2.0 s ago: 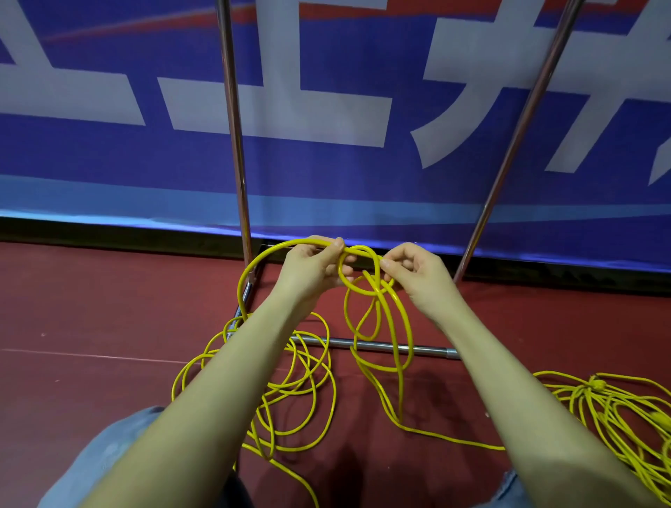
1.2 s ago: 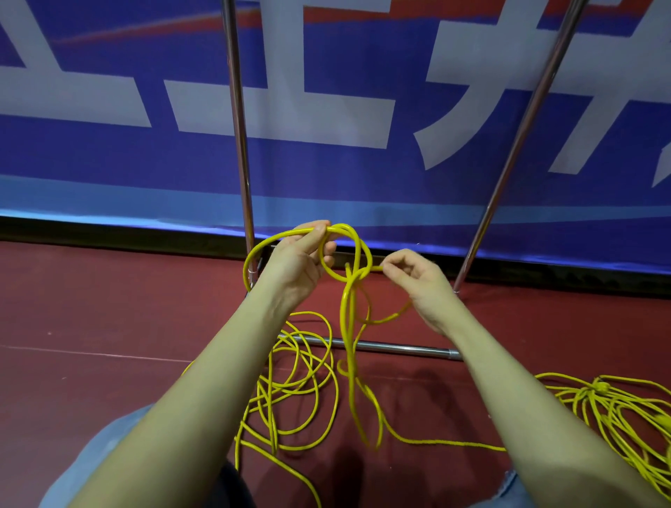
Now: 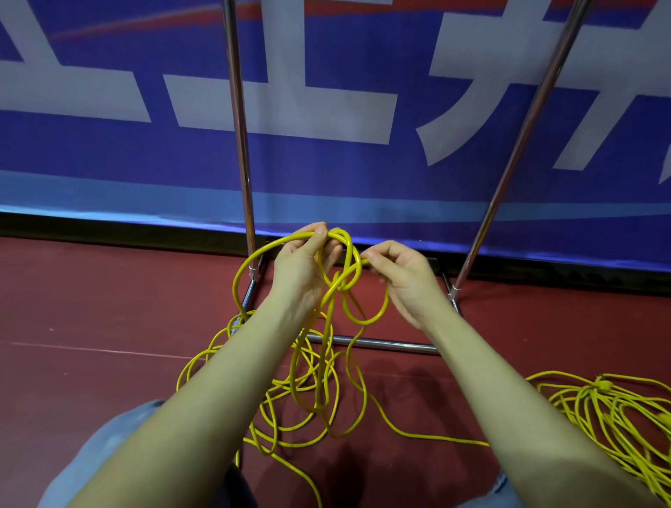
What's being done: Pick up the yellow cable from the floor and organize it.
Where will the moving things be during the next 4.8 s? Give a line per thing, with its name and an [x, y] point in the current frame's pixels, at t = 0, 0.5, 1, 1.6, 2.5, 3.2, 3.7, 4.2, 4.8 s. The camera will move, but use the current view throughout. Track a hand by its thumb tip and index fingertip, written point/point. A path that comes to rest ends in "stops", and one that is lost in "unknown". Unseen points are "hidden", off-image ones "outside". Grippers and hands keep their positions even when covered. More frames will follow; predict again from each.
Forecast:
yellow power cable: [335, 288] [339, 292] [343, 295] [349, 300] [336, 294] [328, 297] [351, 296] [350, 295] [338, 290]
left hand: [326, 227]/[327, 227] [325, 225]/[325, 223] [322, 220]/[323, 218] [360, 243]/[359, 243] [335, 225]/[334, 233] [311, 219]/[320, 220] [352, 247]/[357, 249] [366, 269]/[348, 253] [342, 227]/[340, 233]
right hand: [365, 256]/[362, 256] [380, 256]/[379, 252] [352, 260]/[352, 253] [381, 246]/[385, 241] [361, 258]/[350, 252] [333, 288]/[340, 273] [370, 259]/[376, 244] [374, 249]/[377, 238] [375, 254]/[370, 238]

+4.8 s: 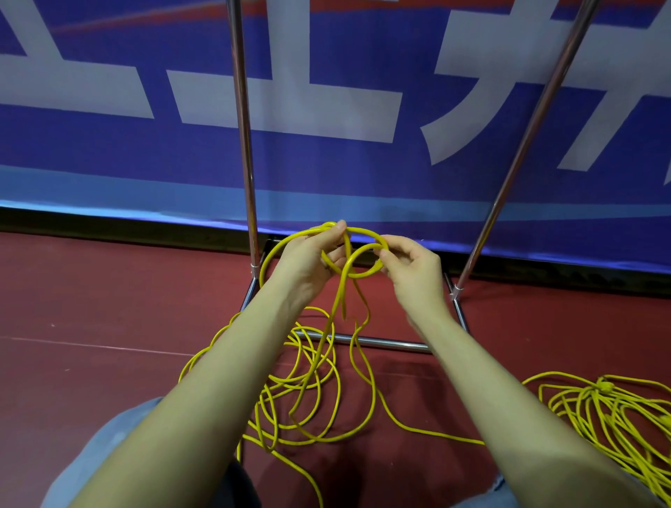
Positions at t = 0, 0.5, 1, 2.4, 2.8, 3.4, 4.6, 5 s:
yellow power cable: [342, 289] [339, 291] [330, 296] [330, 341] [341, 338] [336, 344] [336, 349] [339, 364]
left hand: [347, 225]/[345, 231] [344, 226]/[343, 233] [321, 232]/[318, 235] [295, 200]/[323, 200] [351, 229]/[347, 223] [332, 231]/[324, 227] [307, 213]/[303, 208] [358, 234]/[352, 231]
right hand: [380, 253]/[375, 237] [370, 244]/[373, 238] [381, 234]/[380, 226] [364, 271]/[374, 289] [372, 246]/[375, 271] [375, 260]/[375, 294] [390, 283]/[386, 302] [380, 285]/[379, 302]

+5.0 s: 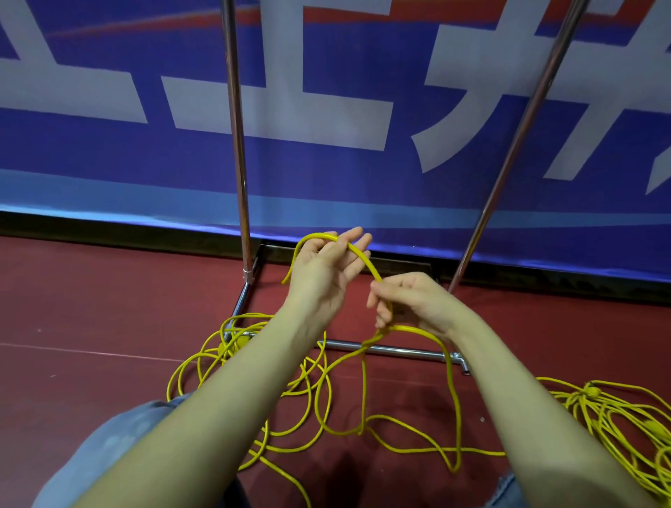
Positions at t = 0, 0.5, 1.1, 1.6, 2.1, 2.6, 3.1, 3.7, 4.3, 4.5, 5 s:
yellow power cable: [327, 369] [335, 354] [339, 342] [341, 341] [340, 334] [352, 334] [367, 336] [365, 322] [375, 307] [368, 310] [323, 325]
left hand: [347, 240]/[341, 237] [355, 242]/[348, 238] [326, 223]/[311, 210] [363, 251]/[309, 215] [331, 237]/[325, 228] [323, 222]/[314, 213] [323, 221]/[311, 211] [343, 236]/[329, 226] [301, 232]/[307, 231] [306, 228]/[314, 225] [331, 217]/[320, 213]
right hand: [369, 290]/[368, 307] [375, 291]/[366, 287] [391, 313]/[369, 289] [382, 297]/[375, 290] [394, 287]/[386, 284] [355, 284]/[347, 291] [364, 320]/[359, 316] [370, 287]/[368, 293] [404, 269]/[414, 279] [402, 265]/[406, 269] [362, 276]/[353, 278]

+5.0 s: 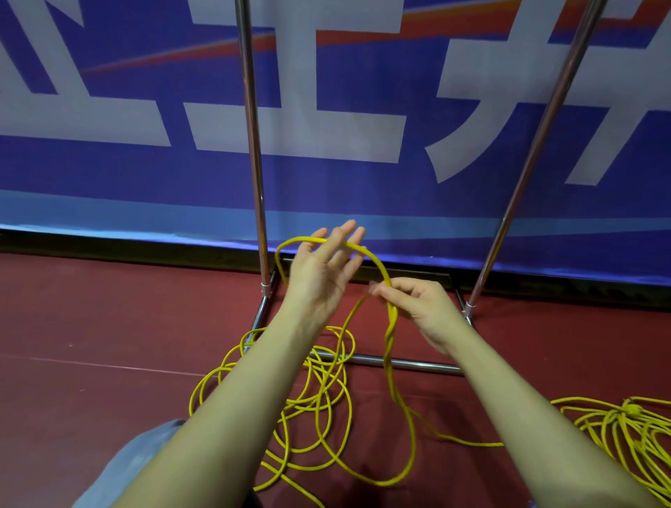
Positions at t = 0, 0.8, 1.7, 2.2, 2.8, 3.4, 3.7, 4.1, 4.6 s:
yellow power cable: [342, 340] [342, 335] [351, 341] [347, 333] [346, 354] [351, 343] [342, 357] [323, 352] [325, 363]
left hand: [348, 233]/[336, 228] [317, 225]/[304, 221] [352, 251]/[347, 242] [301, 228]/[302, 217] [360, 254]/[361, 250] [372, 260]/[367, 250] [347, 248]/[339, 238] [339, 232]/[334, 230] [349, 243]/[350, 239]
right hand: [380, 291]/[370, 292] [398, 299]/[386, 318] [396, 290]/[391, 312] [395, 297]/[392, 326] [399, 279]/[396, 310] [403, 271]/[401, 300] [386, 295]/[383, 317] [401, 278]/[391, 302] [387, 279]/[378, 304]

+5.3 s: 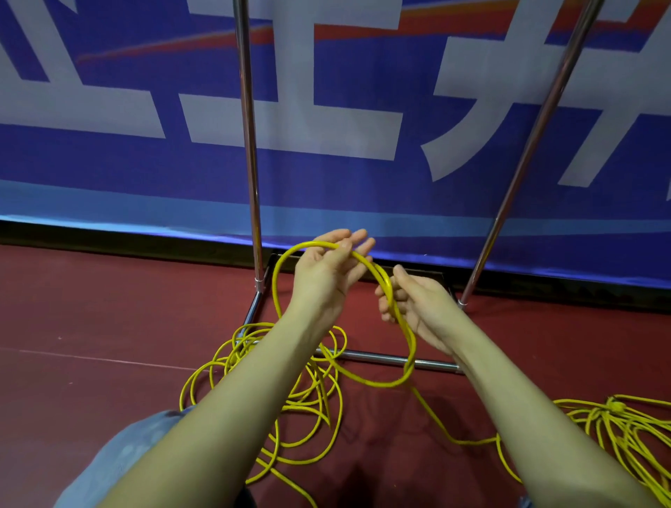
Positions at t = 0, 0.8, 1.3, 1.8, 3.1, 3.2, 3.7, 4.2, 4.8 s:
yellow power cable: [328, 356] [330, 336] [379, 336] [390, 319] [337, 327] [338, 327] [336, 347] [318, 340] [347, 334]
left hand: [352, 241]/[351, 235] [338, 260]/[343, 253] [387, 294]/[398, 289] [397, 288]/[398, 286] [323, 230]/[341, 236] [320, 245]/[339, 251] [379, 302]/[383, 296] [321, 220]/[326, 222] [369, 287]/[367, 282]
right hand: [392, 267]/[377, 294] [430, 265]/[431, 270] [401, 228]/[398, 221] [389, 244]/[385, 243] [388, 268]/[379, 276] [401, 245]/[389, 248] [416, 216]/[407, 208] [368, 308]/[369, 319] [404, 231]/[391, 236]

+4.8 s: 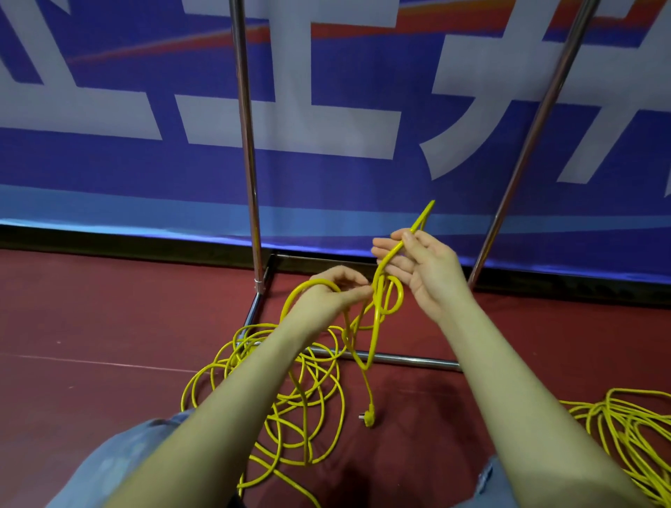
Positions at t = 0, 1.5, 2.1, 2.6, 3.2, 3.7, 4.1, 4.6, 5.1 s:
yellow power cable: [349, 335] [336, 348] [344, 356] [320, 349] [320, 359] [334, 357] [341, 353] [336, 355] [328, 360]
left hand: [370, 287]/[369, 283] [332, 258]/[345, 264] [354, 262]/[354, 266] [338, 246]/[346, 250] [303, 246]/[334, 262] [287, 221]/[328, 216] [354, 242]/[362, 234] [316, 216]/[323, 209] [332, 221]/[338, 207]
right hand: [405, 231]/[392, 236] [409, 244]/[399, 254] [369, 291]/[366, 281] [351, 293]/[347, 294] [420, 280]/[410, 282] [351, 309]/[349, 308] [368, 285]/[365, 291] [380, 301]/[374, 294] [369, 323]/[366, 316]

